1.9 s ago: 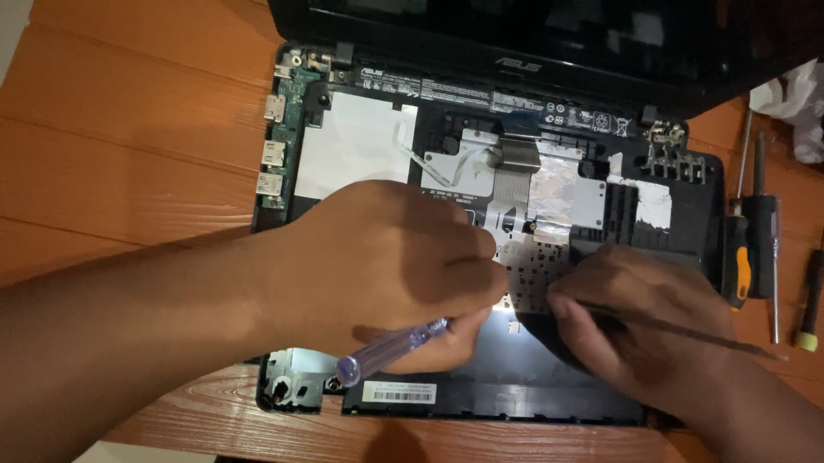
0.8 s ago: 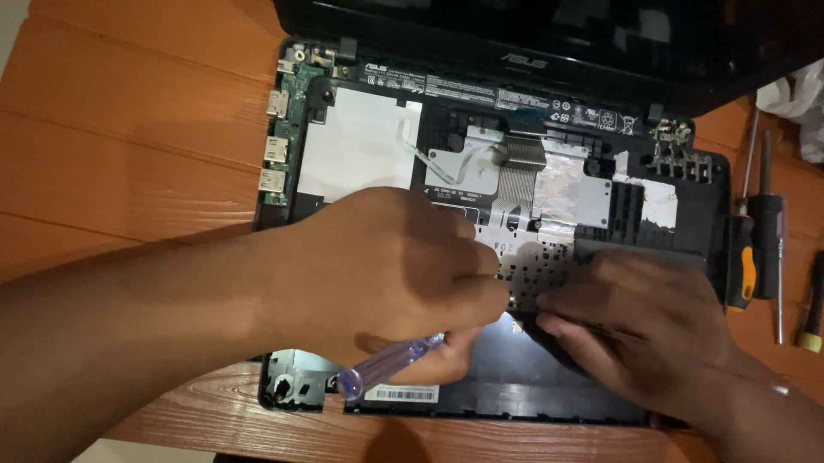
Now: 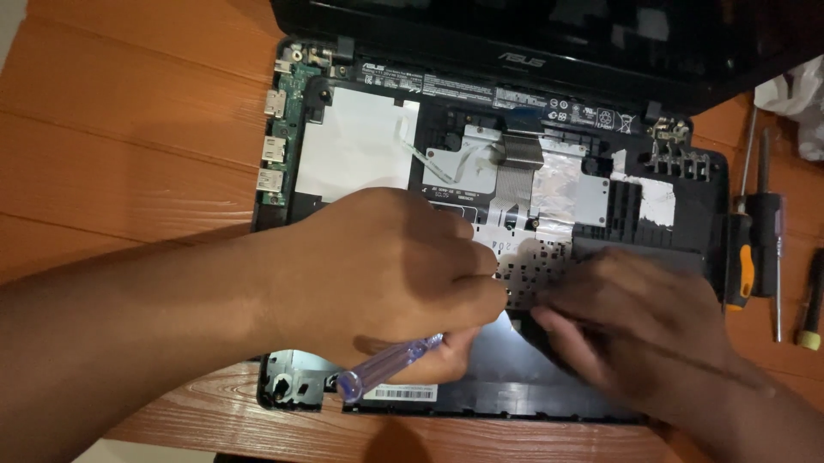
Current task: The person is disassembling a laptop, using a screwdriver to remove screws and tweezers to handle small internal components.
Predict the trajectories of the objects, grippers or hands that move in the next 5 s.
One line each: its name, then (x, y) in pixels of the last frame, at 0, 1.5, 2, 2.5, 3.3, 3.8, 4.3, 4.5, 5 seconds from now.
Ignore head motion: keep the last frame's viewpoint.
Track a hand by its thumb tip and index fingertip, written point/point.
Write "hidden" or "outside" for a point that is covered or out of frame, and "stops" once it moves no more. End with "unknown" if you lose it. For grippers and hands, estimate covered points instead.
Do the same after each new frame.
clear purple-handled screwdriver: (429, 342) (424, 343) (364, 146) (379, 131) (196, 64) (379, 208) (387, 227) (381, 218) (403, 219)
flat metal tweezer-like pry tool: (650, 345) (749, 201) (758, 180) (745, 184) (767, 190) (681, 294) (660, 275) (649, 283) (653, 283)
left hand: (451, 314)/(438, 322) (447, 297)/(435, 318) (450, 125)/(445, 178) (469, 103)/(467, 143) (351, 33)/(386, 119) (458, 177)/(447, 223) (454, 203)/(449, 241) (417, 208)/(433, 229) (412, 218)/(392, 227)
right hand: (537, 310)/(546, 304) (665, 229)/(679, 265) (699, 192)/(686, 253) (683, 197)/(684, 258) (704, 203)/(676, 261) (595, 277)/(599, 303) (591, 262)/(586, 269) (584, 265)/(580, 267) (577, 262)/(586, 258)

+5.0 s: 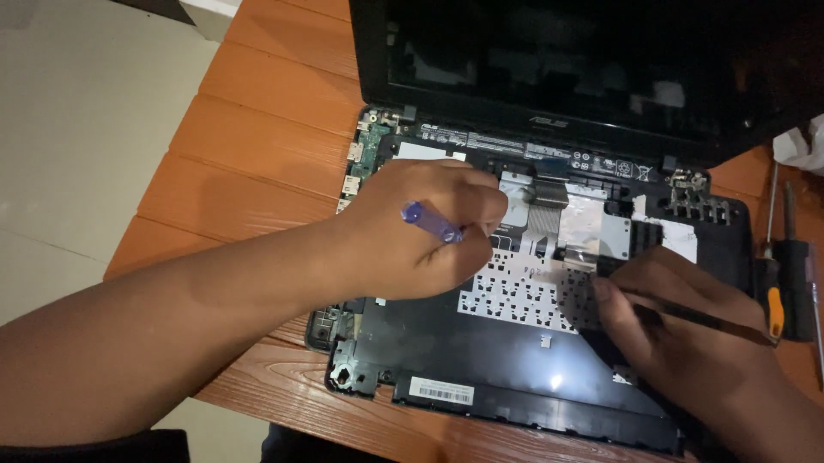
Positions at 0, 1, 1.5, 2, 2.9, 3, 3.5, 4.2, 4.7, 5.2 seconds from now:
clear purple-handled screwdriver: (453, 235) (461, 219) (452, 188) (485, 207) (488, 231) stops
flat metal tweezer-like pry tool: (677, 310) (769, 252) (660, 304) (655, 313) (655, 314) (657, 317) (673, 276) (656, 311) (676, 277) (671, 285)
left hand: (461, 235)/(445, 241) (496, 222)/(518, 237) (497, 194)/(529, 192) (539, 208)/(533, 229) (518, 240)/(509, 270) (517, 242)/(504, 270) (518, 240)/(511, 276) stops
right hand: (605, 289)/(613, 286) (647, 265)/(654, 319) (573, 294)/(570, 299) (564, 298)/(570, 304) (561, 291)/(591, 337) (571, 299)/(564, 294) (586, 285)/(589, 287) (569, 304)/(563, 302) (590, 284)/(590, 289) (581, 291)/(587, 292)

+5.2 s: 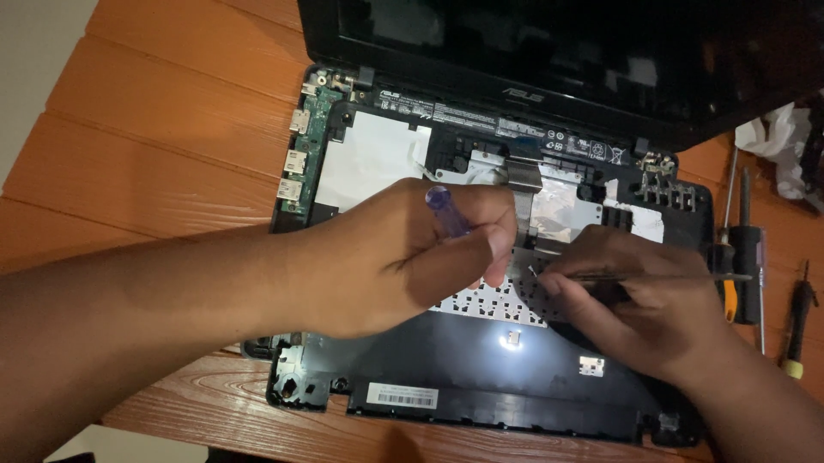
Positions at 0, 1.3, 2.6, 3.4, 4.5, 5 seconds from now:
clear purple-handled screwdriver: (456, 228) (455, 228) (445, 230) (421, 188) (432, 211) (436, 222)
flat metal tweezer-like pry tool: (640, 278) (652, 269) (647, 282) (648, 283) (645, 281) (681, 242)
left hand: (491, 234)/(483, 279) (501, 235)/(490, 281) (497, 229)/(465, 275) (472, 182)/(436, 237) (478, 207)/(442, 260) (477, 227)/(447, 268)
right hand: (548, 284)/(553, 284) (563, 274)/(569, 277) (558, 283)/(567, 279) (556, 283)/(564, 282) (552, 286)/(564, 284) (590, 260)/(589, 256)

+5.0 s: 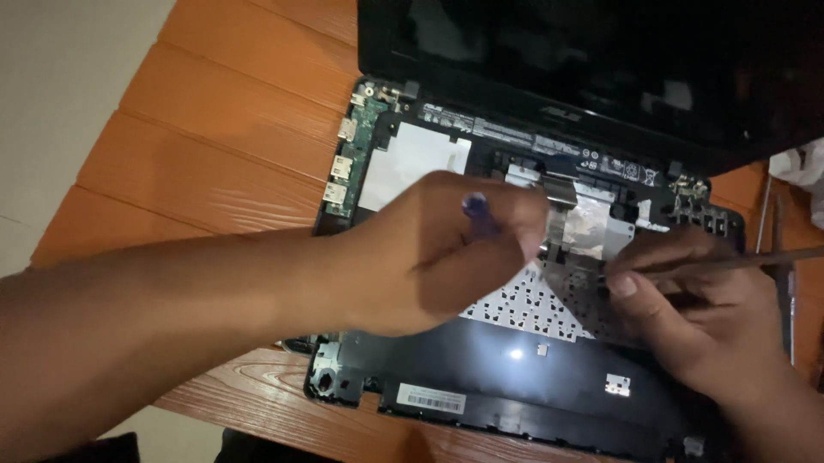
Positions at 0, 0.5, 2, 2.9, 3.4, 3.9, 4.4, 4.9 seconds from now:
clear purple-handled screwdriver: (487, 230) (436, 147) stops
flat metal tweezer-like pry tool: (715, 264) (604, 238) (586, 291) (595, 292) (592, 262) (588, 267) (598, 263) (590, 295)
left hand: (526, 236)/(494, 274) (468, 138)/(454, 173) (462, 117)/(448, 161) (458, 119)/(445, 161) (459, 117)/(446, 160) (460, 116)/(442, 162) (459, 115)/(442, 160) (453, 113)/(441, 162)
right hand: (620, 276)/(619, 273) (532, 269)/(531, 275) (509, 280)/(509, 264) (491, 276)/(531, 317) (513, 273)/(507, 262) (510, 269)/(507, 265) (514, 275)/(510, 269) (498, 295)/(492, 276)

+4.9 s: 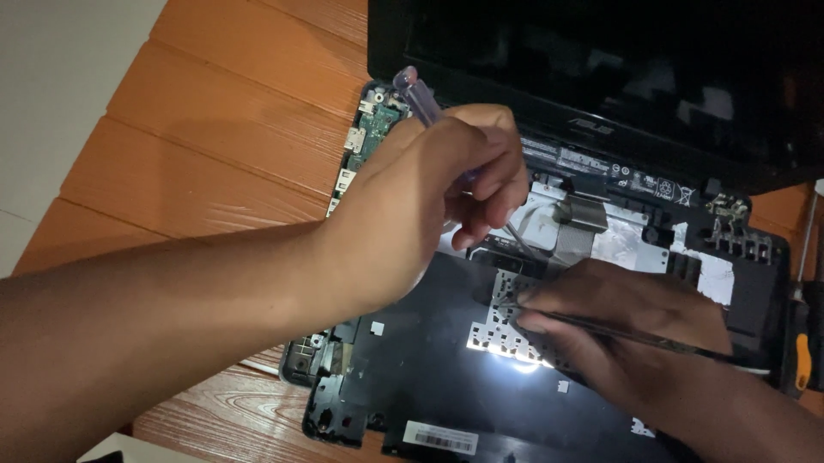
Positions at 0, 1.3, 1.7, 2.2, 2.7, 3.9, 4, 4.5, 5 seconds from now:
flat metal tweezer-like pry tool: (631, 336) (633, 313) (632, 330) (626, 348) (612, 390) (632, 331) (664, 306) (628, 328) (677, 318)
right hand: (525, 328)/(518, 306) (542, 315)/(533, 308) (526, 326)/(522, 313) (523, 341)/(511, 327) (499, 351)/(513, 325) (550, 322)/(533, 321) (569, 313)/(576, 294) (543, 315)/(545, 323) (577, 309)/(561, 308)

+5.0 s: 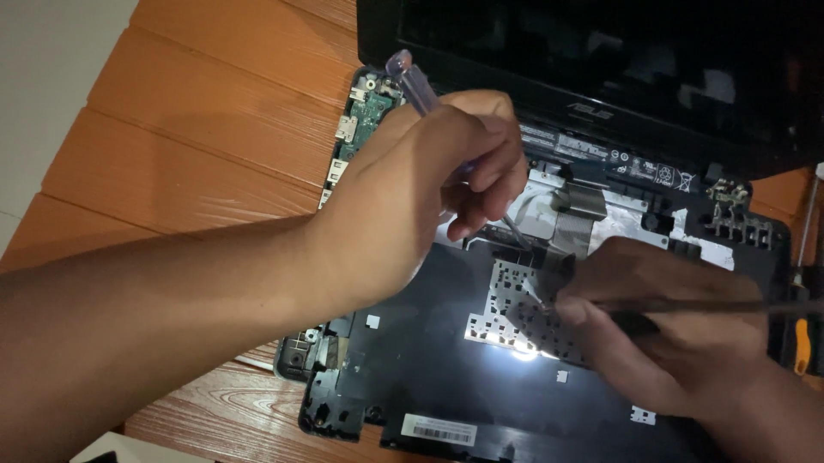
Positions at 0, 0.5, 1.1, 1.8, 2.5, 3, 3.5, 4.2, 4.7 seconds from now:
flat metal tweezer-like pry tool: (676, 306) (644, 324) (644, 322) (632, 322) (645, 324) (641, 323) (647, 326) (652, 315) (697, 320)
right hand: (573, 298)/(557, 298) (550, 301)/(552, 317) (548, 301)/(551, 314) (539, 320)/(537, 323) (540, 314)/(548, 325) (553, 315)/(566, 336) (557, 313)/(583, 343) (570, 300)/(616, 339) (597, 318)/(611, 332)

